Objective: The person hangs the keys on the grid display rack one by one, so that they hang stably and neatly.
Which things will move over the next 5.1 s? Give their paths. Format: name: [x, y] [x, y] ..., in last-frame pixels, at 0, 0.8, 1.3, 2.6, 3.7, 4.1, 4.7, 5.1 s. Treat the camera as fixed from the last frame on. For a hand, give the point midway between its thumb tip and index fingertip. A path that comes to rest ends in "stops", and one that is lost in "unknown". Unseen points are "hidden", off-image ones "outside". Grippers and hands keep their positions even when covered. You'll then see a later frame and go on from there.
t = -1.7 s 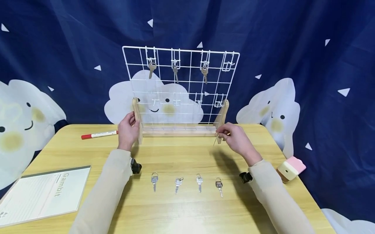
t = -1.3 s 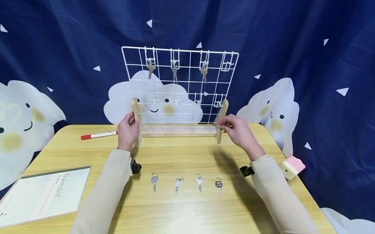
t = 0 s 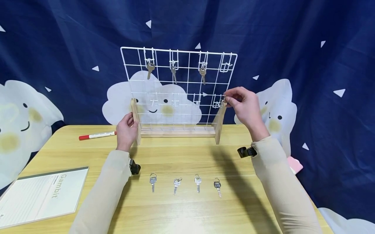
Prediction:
metal key with ring: [223, 107] [228, 85] [229, 76] [224, 72] stops
right hand: [225, 96] [232, 74] [234, 64] [212, 114] [172, 158] [161, 169] [152, 177] [150, 177]

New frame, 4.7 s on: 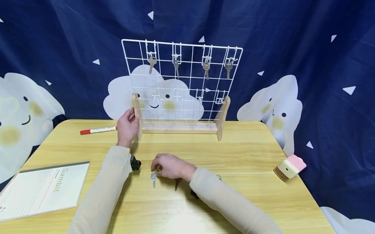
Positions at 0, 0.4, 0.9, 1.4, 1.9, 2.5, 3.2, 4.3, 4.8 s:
silver key with ring: [154, 178] [153, 178] [154, 179] [155, 180] [158, 171] [159, 157] [157, 141] [156, 117] [154, 109]
right hand: [153, 173] [151, 174] [152, 173] [154, 173] [156, 165] [156, 154] [155, 136] [154, 110] [154, 102]

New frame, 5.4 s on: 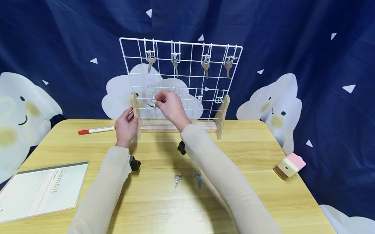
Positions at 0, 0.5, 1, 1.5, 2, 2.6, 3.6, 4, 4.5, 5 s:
silver key with small ring: [177, 180] [177, 180] [177, 180] [177, 180] [177, 180] [177, 180] [177, 181] [177, 180] [177, 180] [179, 168]
right hand: [154, 101] [156, 101] [159, 112] [165, 123] [175, 141] [180, 167] [181, 176] [180, 177] [177, 173] [178, 163]

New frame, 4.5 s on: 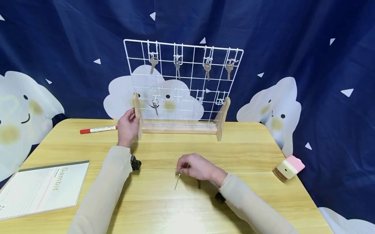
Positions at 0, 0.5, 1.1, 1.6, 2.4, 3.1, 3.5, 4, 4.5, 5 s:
silver key with small ring: [178, 179] [179, 168] [179, 155] [180, 148] [178, 130] [177, 112] [176, 108] [178, 106] stops
right hand: [178, 173] [178, 163] [179, 152] [180, 144] [178, 126] [180, 106] [179, 102] [180, 101] [183, 113] [189, 138]

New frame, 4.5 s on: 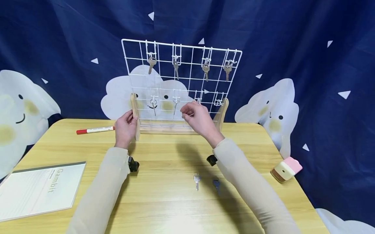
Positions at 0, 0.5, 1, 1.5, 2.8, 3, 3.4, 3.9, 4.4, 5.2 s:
silver key with ring: [197, 181] [197, 181] [197, 181] [197, 181] [198, 182] [198, 182] [199, 182] [198, 175] [198, 163] [197, 132]
right hand: [182, 114] [187, 139] [194, 157] [197, 170] [195, 175] [196, 177] [198, 176] [200, 170] [198, 159] [198, 128]

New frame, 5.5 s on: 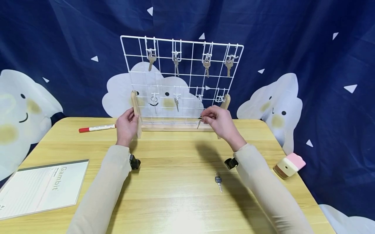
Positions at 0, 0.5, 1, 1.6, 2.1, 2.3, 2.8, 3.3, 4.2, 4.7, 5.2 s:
silver key with ring: [199, 122] [201, 111] [200, 106] stops
darker silver key with ring: [219, 181] [219, 181] [219, 181] [219, 181] [219, 181] [219, 181] [219, 181] [219, 181] [219, 182] [218, 178] [217, 162]
right hand: [201, 117] [203, 107] [204, 101] [203, 100] [206, 112] [206, 122] [213, 144] [218, 164] [216, 178] [216, 171] [219, 158]

